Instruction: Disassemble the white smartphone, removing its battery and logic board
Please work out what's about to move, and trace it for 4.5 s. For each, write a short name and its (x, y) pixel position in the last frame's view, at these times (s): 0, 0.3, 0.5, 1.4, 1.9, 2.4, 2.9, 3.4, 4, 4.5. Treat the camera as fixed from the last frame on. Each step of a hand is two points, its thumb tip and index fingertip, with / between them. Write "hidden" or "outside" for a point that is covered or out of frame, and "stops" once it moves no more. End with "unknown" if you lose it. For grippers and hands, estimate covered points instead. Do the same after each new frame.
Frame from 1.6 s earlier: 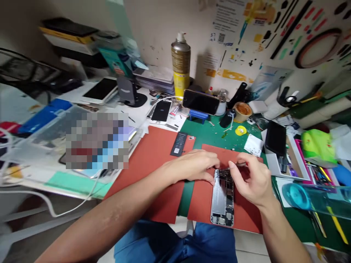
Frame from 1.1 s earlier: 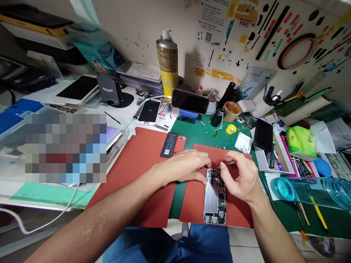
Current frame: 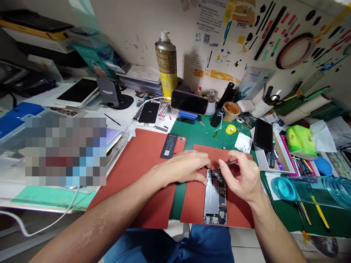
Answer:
silver precision screwdriver with red cap: (228, 164) (229, 164) (228, 165) (230, 162) (259, 151) (262, 150) (262, 151) (263, 151) (259, 153) (232, 162)
left hand: (208, 186)/(209, 172) (208, 186)/(209, 171) (207, 185)/(209, 171) (209, 175)/(211, 170) (212, 161)/(212, 164) (225, 154)/(223, 154) (225, 154)/(225, 156) (224, 154)/(222, 156) (215, 154)/(213, 154) (207, 183)/(203, 172)
right hand: (224, 161)/(225, 159) (223, 162)/(225, 159) (224, 162)/(225, 157) (227, 157)/(230, 153) (255, 143)/(263, 144) (269, 140)/(277, 143) (269, 140)/(275, 143) (269, 140)/(276, 144) (260, 144)/(269, 143) (227, 157)/(233, 156)

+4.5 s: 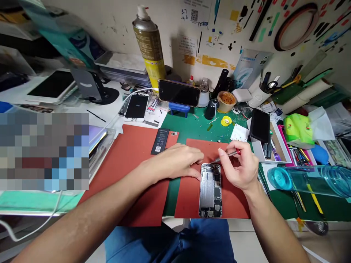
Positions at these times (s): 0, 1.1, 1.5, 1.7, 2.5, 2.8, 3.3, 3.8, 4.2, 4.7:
silver precision screwdriver with red cap: (225, 156) (211, 162) (210, 162) (210, 161) (214, 159) (214, 158) stops
left hand: (201, 178)/(196, 167) (202, 179)/(199, 168) (203, 179)/(198, 168) (202, 179)/(197, 168) (203, 179)/(196, 169) (203, 178)/(196, 168) (199, 171)/(195, 167) stops
right hand: (220, 151)/(226, 150) (211, 163)/(208, 168) (212, 164)/(208, 168) (209, 164)/(209, 164) (209, 159)/(213, 161) (210, 158)/(214, 160) (213, 158)/(214, 158) stops

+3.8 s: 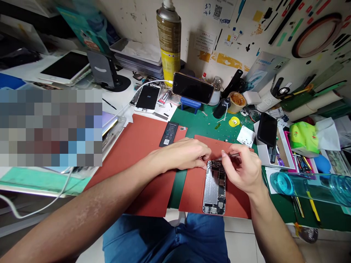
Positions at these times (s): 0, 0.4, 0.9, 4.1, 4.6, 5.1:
left hand: (205, 166)/(202, 164) (204, 165)/(201, 164) (205, 166)/(201, 163) (209, 176)/(200, 165) (208, 173)/(199, 166) (206, 169)/(200, 165)

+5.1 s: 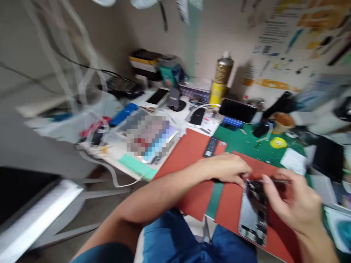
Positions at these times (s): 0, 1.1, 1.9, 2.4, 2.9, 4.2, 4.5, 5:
silver precision screwdriver with red cap: hidden (290, 172) (323, 175) (323, 175) (320, 175) (285, 181) (282, 183) (278, 184)
left hand: (248, 187)/(241, 181) (258, 175)/(254, 175) (265, 166)/(263, 165) (266, 167)/(264, 166) (263, 165)/(265, 166) (248, 196)/(251, 181) (251, 197)/(250, 180) (252, 198)/(249, 181)

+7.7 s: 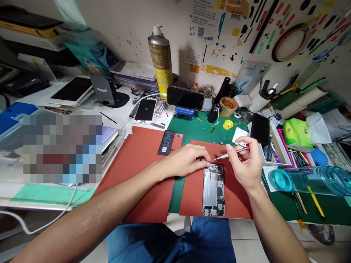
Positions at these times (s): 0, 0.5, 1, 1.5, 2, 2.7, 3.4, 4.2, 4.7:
silver precision screwdriver with red cap: (230, 153) (251, 145) (255, 146) (257, 146) (257, 146) (244, 150) (225, 159) (213, 161) (214, 161)
left hand: (211, 165)/(211, 166) (211, 153)/(213, 155) (222, 151)/(219, 153) (219, 150)/(219, 151) (221, 153)/(221, 154) (203, 152)/(200, 153) (204, 173)/(203, 166) (204, 174)/(205, 167) (204, 176)/(204, 168)
right hand: (227, 147)/(235, 144) (255, 136)/(266, 137) (260, 136)/(269, 138) (262, 137)/(269, 139) (260, 136)/(269, 139) (241, 143)/(249, 140) (220, 155)/(222, 152) (210, 161)/(212, 166) (212, 162)/(213, 164)

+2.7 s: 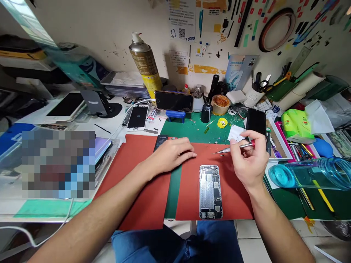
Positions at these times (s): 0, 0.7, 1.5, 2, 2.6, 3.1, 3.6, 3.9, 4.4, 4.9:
silver precision screwdriver with red cap: (235, 148) (216, 160) (203, 163) (204, 163) (208, 163) (207, 162) (214, 162) (222, 162) (225, 162) (245, 165)
left hand: (196, 154)/(194, 155) (199, 175)/(199, 168) (200, 176)/(200, 169) (200, 178)/(199, 170) (200, 179)/(199, 170) (200, 178)/(198, 170) (202, 178)/(200, 169) (202, 167)/(202, 167) (203, 167)/(203, 168) (206, 155)/(208, 157)
right hand: (232, 142)/(240, 138) (211, 156)/(212, 153) (201, 163)/(203, 169) (202, 164)/(203, 166) (204, 161)/(203, 158) (203, 163)/(201, 158) (211, 161)/(214, 153) (222, 156)/(231, 154) (224, 157)/(233, 155) (245, 162)/(257, 161)

